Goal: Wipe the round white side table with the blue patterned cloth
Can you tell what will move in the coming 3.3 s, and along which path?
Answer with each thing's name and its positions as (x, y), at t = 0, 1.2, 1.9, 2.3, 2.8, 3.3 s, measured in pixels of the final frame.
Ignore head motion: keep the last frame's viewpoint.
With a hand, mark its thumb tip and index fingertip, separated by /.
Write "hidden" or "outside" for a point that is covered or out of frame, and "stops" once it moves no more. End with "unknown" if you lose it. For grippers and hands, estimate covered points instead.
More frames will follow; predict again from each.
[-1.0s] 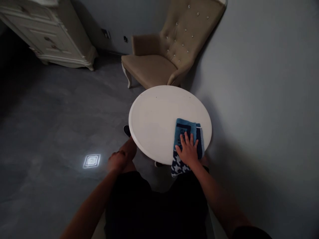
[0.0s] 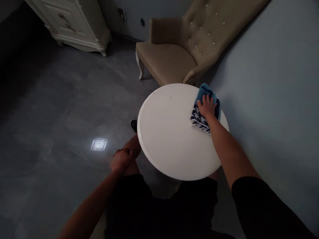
blue patterned cloth: (205, 109) (199, 104) (196, 132) (190, 160) (192, 119) (194, 101)
right hand: (199, 100)/(204, 96) (194, 98)/(197, 92) (188, 125)/(192, 118) (175, 164)/(179, 150) (181, 114)/(185, 106) (185, 94)/(189, 88)

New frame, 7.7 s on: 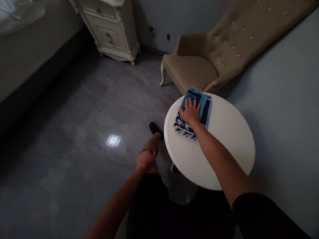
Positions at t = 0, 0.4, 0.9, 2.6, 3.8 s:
blue patterned cloth: (193, 113) (195, 105) (182, 150) (186, 159) (239, 133)
right hand: (180, 107)/(187, 100) (184, 93)/(189, 89) (163, 144)/(169, 130) (173, 169)/(169, 159) (237, 117)/(244, 114)

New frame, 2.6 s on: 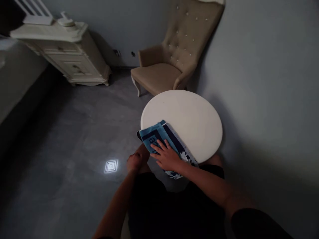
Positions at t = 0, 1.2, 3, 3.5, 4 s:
blue patterned cloth: (166, 149) (208, 114) (203, 108) (158, 107) (184, 105)
right hand: (157, 160)/(152, 154) (201, 102)/(206, 98) (199, 96)/(202, 95) (145, 102)/(146, 96) (174, 102)/(175, 95)

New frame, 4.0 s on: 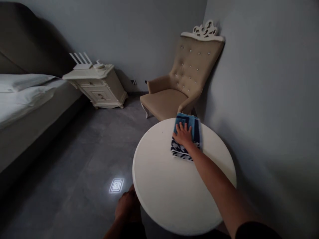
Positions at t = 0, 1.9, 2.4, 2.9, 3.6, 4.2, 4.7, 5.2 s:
blue patterned cloth: (186, 136) (219, 160) (150, 147) (206, 155) (168, 154) (186, 163) (223, 181) (146, 171)
right hand: (174, 132)/(177, 124) (205, 145)/(211, 138) (136, 146)/(142, 135) (191, 149)/(195, 139) (152, 152)/(158, 141) (171, 159)/(173, 147) (208, 169)/(213, 157) (128, 174)/(132, 159)

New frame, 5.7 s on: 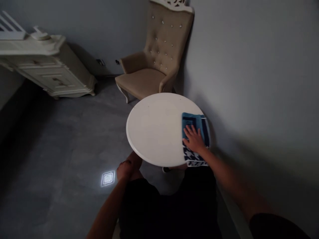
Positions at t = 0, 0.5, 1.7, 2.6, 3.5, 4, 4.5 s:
blue patterned cloth: (196, 139) (179, 142) (202, 139) (137, 126) (187, 109) (201, 137) (194, 151)
right hand: (183, 139)/(183, 129) (165, 145)/(167, 133) (194, 150)/(192, 142) (121, 127)/(124, 124) (180, 98)/(183, 95) (198, 124)/(205, 120) (187, 155)/(190, 143)

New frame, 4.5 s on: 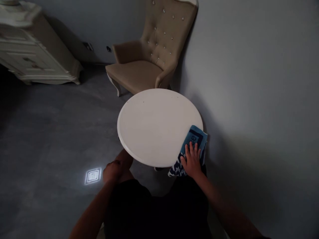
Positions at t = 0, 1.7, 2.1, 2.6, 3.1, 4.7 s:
blue patterned cloth: (190, 152) (192, 129) (187, 109) (191, 127) (187, 141) (185, 137)
right hand: (182, 156)/(187, 144) (182, 127)/(184, 119) (180, 101)/(183, 96) (180, 126)/(182, 117) (176, 143)/(177, 131) (171, 138)/(174, 127)

